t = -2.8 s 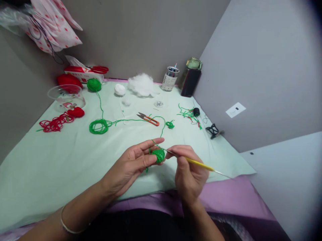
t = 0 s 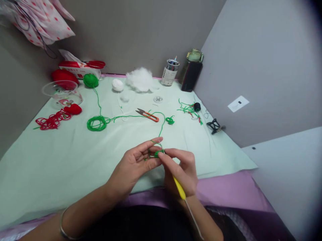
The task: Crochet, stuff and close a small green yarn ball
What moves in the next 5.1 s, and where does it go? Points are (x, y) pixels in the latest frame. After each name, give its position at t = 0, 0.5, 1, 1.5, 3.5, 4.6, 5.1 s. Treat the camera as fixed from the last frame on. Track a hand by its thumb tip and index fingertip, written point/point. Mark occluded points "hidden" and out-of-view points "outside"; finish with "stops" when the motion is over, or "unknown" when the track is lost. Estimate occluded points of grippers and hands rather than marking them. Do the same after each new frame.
small green crocheted ball: (157, 154) (157, 156) (160, 160) (157, 161) hidden hidden hidden
yellow-handled crochet hook: (195, 166) (202, 155) (192, 155) (192, 147) hidden hidden hidden
left hand: (165, 157)/(163, 138) (156, 154)/(163, 141) (166, 166)/(166, 139) (160, 165)/(168, 144) unknown

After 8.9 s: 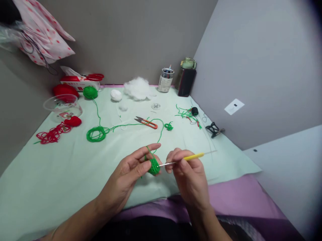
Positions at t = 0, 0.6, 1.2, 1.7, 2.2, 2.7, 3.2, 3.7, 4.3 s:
small green crocheted ball: (154, 167) (156, 164) (156, 165) (155, 164) (152, 165) (156, 166) (153, 166) (153, 170) (155, 174)
yellow-handled crochet hook: (191, 157) (187, 160) (185, 159) (182, 154) (186, 170) (182, 157) (184, 153) stops
left hand: (154, 158)/(161, 145) (159, 165)/(158, 143) (160, 170)/(160, 144) (160, 167)/(154, 138) (158, 168)/(149, 135) (160, 170)/(155, 140) (158, 169)/(153, 138) (158, 174)/(159, 147) (161, 181)/(164, 150)
right hand: (180, 159)/(174, 160) (171, 158)/(167, 156) (172, 157)/(168, 157) (169, 154)/(165, 155) (165, 164)/(159, 164) (169, 155)/(164, 157) (173, 154)/(165, 156) (175, 157)/(166, 161) (176, 158)/(170, 164)

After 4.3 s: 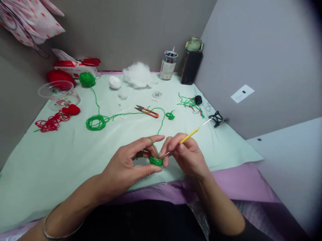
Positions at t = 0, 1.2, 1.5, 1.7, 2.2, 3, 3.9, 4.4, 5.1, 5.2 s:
small green crocheted ball: (156, 161) (151, 153) (151, 155) (152, 153) (157, 160) (157, 159) (157, 159) (163, 163) (159, 160) (160, 160)
yellow-handled crochet hook: (188, 137) (184, 195) (189, 165) (186, 184) (189, 189) (192, 153) (203, 151) (197, 157) (189, 149) (187, 147)
left hand: (162, 167)/(165, 138) (151, 155)/(151, 130) (155, 158)/(150, 130) (154, 154)/(148, 132) (159, 153)/(162, 139) (161, 163)/(163, 135) (158, 159)/(167, 144) (166, 166)/(170, 144) (163, 163)/(169, 138) (163, 164)/(166, 137)
right hand: (178, 144)/(171, 150) (163, 166)/(155, 160) (168, 161)/(161, 157) (163, 165)/(157, 157) (164, 167)/(161, 162) (177, 154)/(169, 155) (191, 150)/(184, 152) (179, 156)/(172, 155) (177, 146)/(171, 148) (176, 145)/(170, 146)

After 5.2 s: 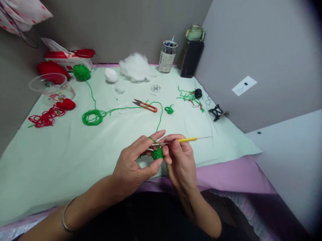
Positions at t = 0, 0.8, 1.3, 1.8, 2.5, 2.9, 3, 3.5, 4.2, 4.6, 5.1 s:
small green crocheted ball: (157, 154) (152, 153) (152, 159) (151, 159) (150, 151) (155, 151) (155, 153) (153, 150) (155, 150) (158, 157) (156, 158)
yellow-handled crochet hook: (185, 140) (187, 146) (189, 139) (190, 142) (185, 191) (186, 186) (198, 167) (192, 142) (200, 154) (196, 150) (184, 154)
left hand: (161, 158)/(164, 131) (158, 158)/(155, 126) (160, 166)/(162, 136) (157, 163)/(161, 138) (153, 154)/(156, 133) (160, 153)/(162, 133) (160, 154)/(160, 132) (157, 156)/(160, 132) (157, 148)/(161, 134) (160, 158)/(164, 137) (162, 164)/(162, 137)
right hand: (174, 138)/(168, 140) (171, 146)/(164, 145) (179, 144)/(167, 151) (175, 148)/(163, 154) (157, 164)/(149, 163) (161, 161)/(157, 154) (169, 161)/(163, 153) (182, 143)/(173, 145) (182, 148)/(176, 146) (181, 149)/(173, 149) (163, 155)/(158, 152)

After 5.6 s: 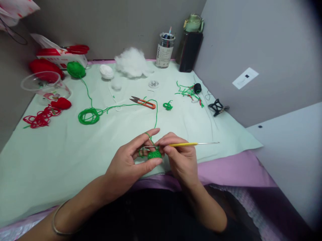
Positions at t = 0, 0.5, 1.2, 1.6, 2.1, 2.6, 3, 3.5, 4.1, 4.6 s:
small green crocheted ball: (154, 155) (151, 154) (148, 154) (149, 154) (148, 151) (155, 151) (148, 151) (157, 152) (154, 151) (153, 156)
yellow-handled crochet hook: (181, 145) (181, 142) (192, 146) (192, 143) (193, 180) (185, 182) (200, 148) (184, 175) (201, 144) (200, 141)
left hand: (164, 158)/(159, 130) (161, 157)/(161, 131) (158, 157)/(160, 132) (157, 158)/(160, 134) (156, 152)/(159, 134) (158, 147)/(159, 129) (155, 152)/(155, 128) (160, 149)/(161, 132) (153, 147)/(161, 134) (153, 148)/(165, 138)
right hand: (162, 147)/(160, 144) (165, 146)/(161, 142) (172, 148)/(164, 148) (173, 148)/(165, 149) (163, 162)/(154, 160) (161, 159)/(158, 153) (179, 147)/(174, 145) (162, 154)/(156, 146) (186, 143)/(180, 143) (187, 142)/(182, 142)

